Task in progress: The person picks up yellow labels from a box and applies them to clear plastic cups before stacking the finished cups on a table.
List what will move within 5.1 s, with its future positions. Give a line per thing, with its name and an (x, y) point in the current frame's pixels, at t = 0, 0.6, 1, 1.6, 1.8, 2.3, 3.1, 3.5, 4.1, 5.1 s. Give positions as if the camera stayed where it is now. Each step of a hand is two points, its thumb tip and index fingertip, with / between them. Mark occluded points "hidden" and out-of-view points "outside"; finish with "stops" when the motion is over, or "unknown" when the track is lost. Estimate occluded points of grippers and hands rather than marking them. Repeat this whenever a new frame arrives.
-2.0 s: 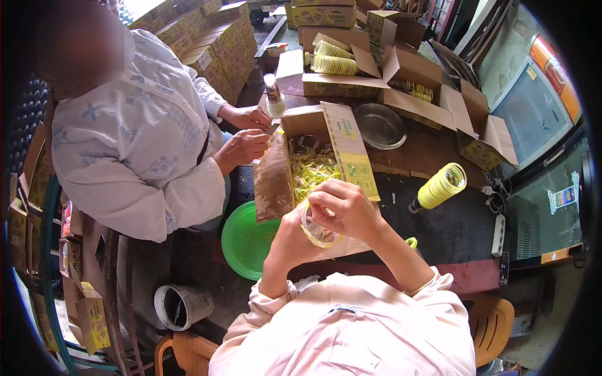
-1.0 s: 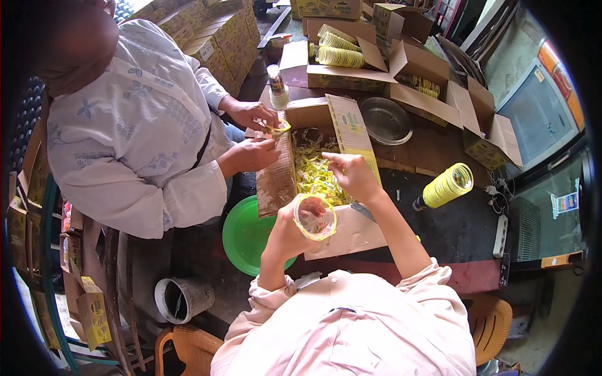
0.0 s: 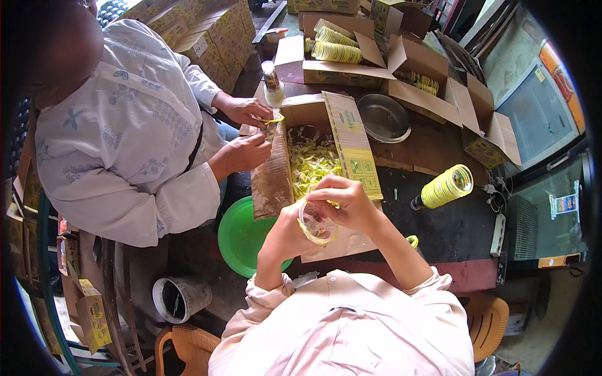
clear plastic cup with yellow rim: (318, 223) (312, 216) (310, 218) (306, 206) (305, 203) (310, 204) (283, 220) (280, 234) (266, 233) (314, 248)
left hand: (331, 234)/(324, 208) (323, 226)/(314, 203) (322, 223)/(313, 202) (321, 213)/(309, 194) (319, 209)/(308, 192) (320, 207)/(309, 193) (302, 212)/(280, 199) (307, 240)/(284, 215) (287, 243)/(262, 216) (338, 260)/(320, 231)
right hand: (315, 205)/(310, 199) (308, 195)/(310, 191) (335, 171)/(336, 170) (331, 177)/(324, 170) (319, 193)/(316, 185) (317, 192)/(320, 188) (349, 168)/(349, 182) (321, 172)/(326, 177) (314, 200)/(319, 184) (344, 260)/(342, 258)

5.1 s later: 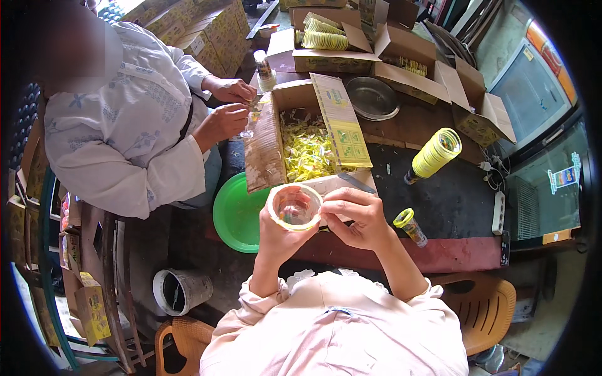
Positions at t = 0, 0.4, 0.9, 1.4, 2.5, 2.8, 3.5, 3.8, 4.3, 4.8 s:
clear plastic cup with yellow rim: (295, 207) (298, 207) (285, 183) (273, 183) (295, 196) (305, 198) (311, 201) (315, 203) (323, 214) (316, 209)
small metal knife blade: (357, 183) (357, 183) (357, 183) (357, 183) (380, 187) (359, 181) (343, 177) (347, 181) (348, 183) (352, 197)
left hand: (321, 220)/(301, 189) (325, 214)/(305, 185) (310, 188)/(288, 164) (294, 188)/(275, 167) (319, 212)/(293, 178) (332, 212)/(306, 179) (335, 217)/(309, 180) (335, 221)/(315, 184) (339, 233)/(322, 191) (338, 229)/(312, 183)
right hand: (325, 215)/(321, 211) (356, 165)/(358, 164) (324, 149)/(325, 148) (335, 153)/(337, 137) (386, 198)/(385, 194) (351, 196)/(359, 193) (340, 193)/(346, 188) (344, 197)/(350, 192) (346, 198)/(351, 192) (346, 212)/(355, 211)

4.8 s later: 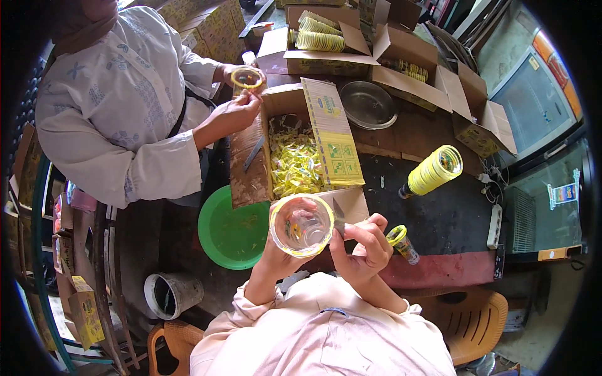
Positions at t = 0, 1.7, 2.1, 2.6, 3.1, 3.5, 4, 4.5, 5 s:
clear plastic cup with yellow rim: (302, 226) (306, 231) (311, 235) (304, 227) (309, 236) (309, 241) (307, 235) (306, 233) (302, 231)
left hand: (325, 247)/(298, 197) (323, 256)/(306, 207) (327, 261)/(314, 209) (333, 248)/(299, 200) (332, 257)/(314, 212) (328, 270)/(314, 215) (328, 261)/(312, 213) (321, 253)/(315, 212) (327, 255)/(306, 208)

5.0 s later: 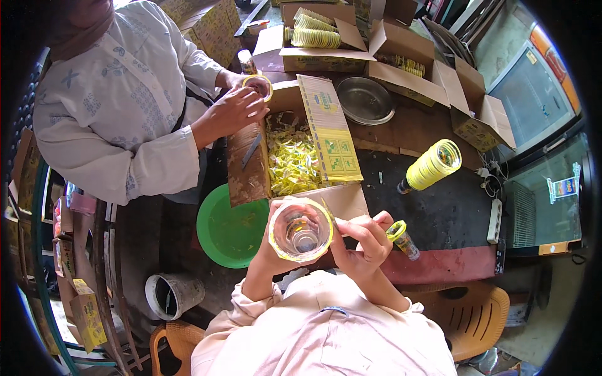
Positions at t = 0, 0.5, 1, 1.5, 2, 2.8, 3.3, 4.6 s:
small metal knife blade: (330, 215) (330, 211) (333, 211) (330, 213) (329, 213) (342, 208) (344, 213) (340, 217)
left hand: (327, 253)/(305, 208) (328, 264)/(316, 214) (324, 263)/(313, 214) (324, 256)/(309, 211) (322, 265)/(317, 217) (325, 246)/(310, 195) (323, 247)/(313, 204) (326, 258)/(313, 210)
right hand: (329, 226)/(335, 225) (330, 224)/(336, 223) (331, 225)/(338, 224) (330, 226)/(336, 226) (330, 225)/(337, 226) (336, 220)/(342, 221) (338, 224)/(349, 224) (335, 228)/(344, 229)

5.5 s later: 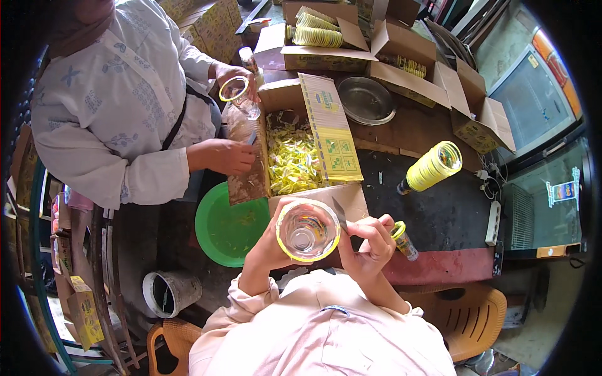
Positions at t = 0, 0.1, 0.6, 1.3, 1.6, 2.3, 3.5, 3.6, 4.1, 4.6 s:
clear plastic cup with yellow rim: (308, 230) (313, 237) (306, 227) (311, 238) (304, 233) (308, 240) (313, 241) (314, 239) (304, 226) (303, 227)
small metal knife blade: (340, 215) (336, 208) (346, 213) (341, 213) (346, 220) (342, 221) (338, 216) (338, 213) (340, 220) (329, 229)
left hand: (322, 255)/(320, 214) (325, 260)/(320, 217) (325, 258)/(310, 202) (323, 269)/(318, 213) (322, 268)/(309, 209) (320, 275)/(317, 219) (332, 265)/(327, 220) (334, 265)/(326, 220) (325, 258)/(314, 203) (326, 257)/(310, 203)
right hand: (337, 228)/(343, 227) (335, 223)/(341, 223) (343, 219)/(349, 219) (335, 226)/(344, 229) (338, 232)/(349, 235) (335, 233)/(346, 236) (339, 227)/(346, 230) (340, 225)/(346, 228) (337, 231)/(347, 238) (334, 237)/(337, 243)

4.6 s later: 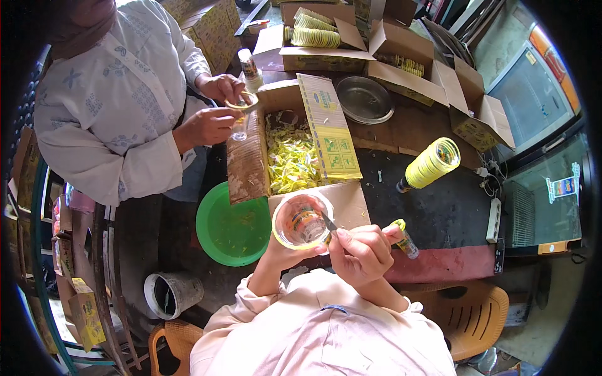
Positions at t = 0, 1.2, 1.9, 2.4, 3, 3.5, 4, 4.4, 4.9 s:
clear plastic cup with yellow rim: (303, 222) (309, 211) (310, 216) (307, 219) (308, 222) (307, 222) (315, 228) (312, 224) (313, 219)
small metal knife blade: (328, 223) (338, 195) (337, 191) (335, 198) (337, 205) (341, 210) (344, 206) (346, 208) (352, 212)
left hand: (326, 250)/(310, 198) (329, 239)/(311, 190) (324, 244)/(318, 193) (328, 244)/(317, 198) (331, 252)/(318, 200) (326, 245)/(315, 200) (329, 247)/(321, 206) (335, 248)/(324, 200) (333, 249)/(309, 194)
right hand: (334, 231)/(336, 236) (335, 205)/(340, 206) (333, 203)/(340, 203) (334, 209)/(340, 210) (336, 214)/(345, 219) (336, 221)/(345, 224) (340, 215)/(346, 219) (339, 222)/(350, 227) (342, 220)/(353, 227)

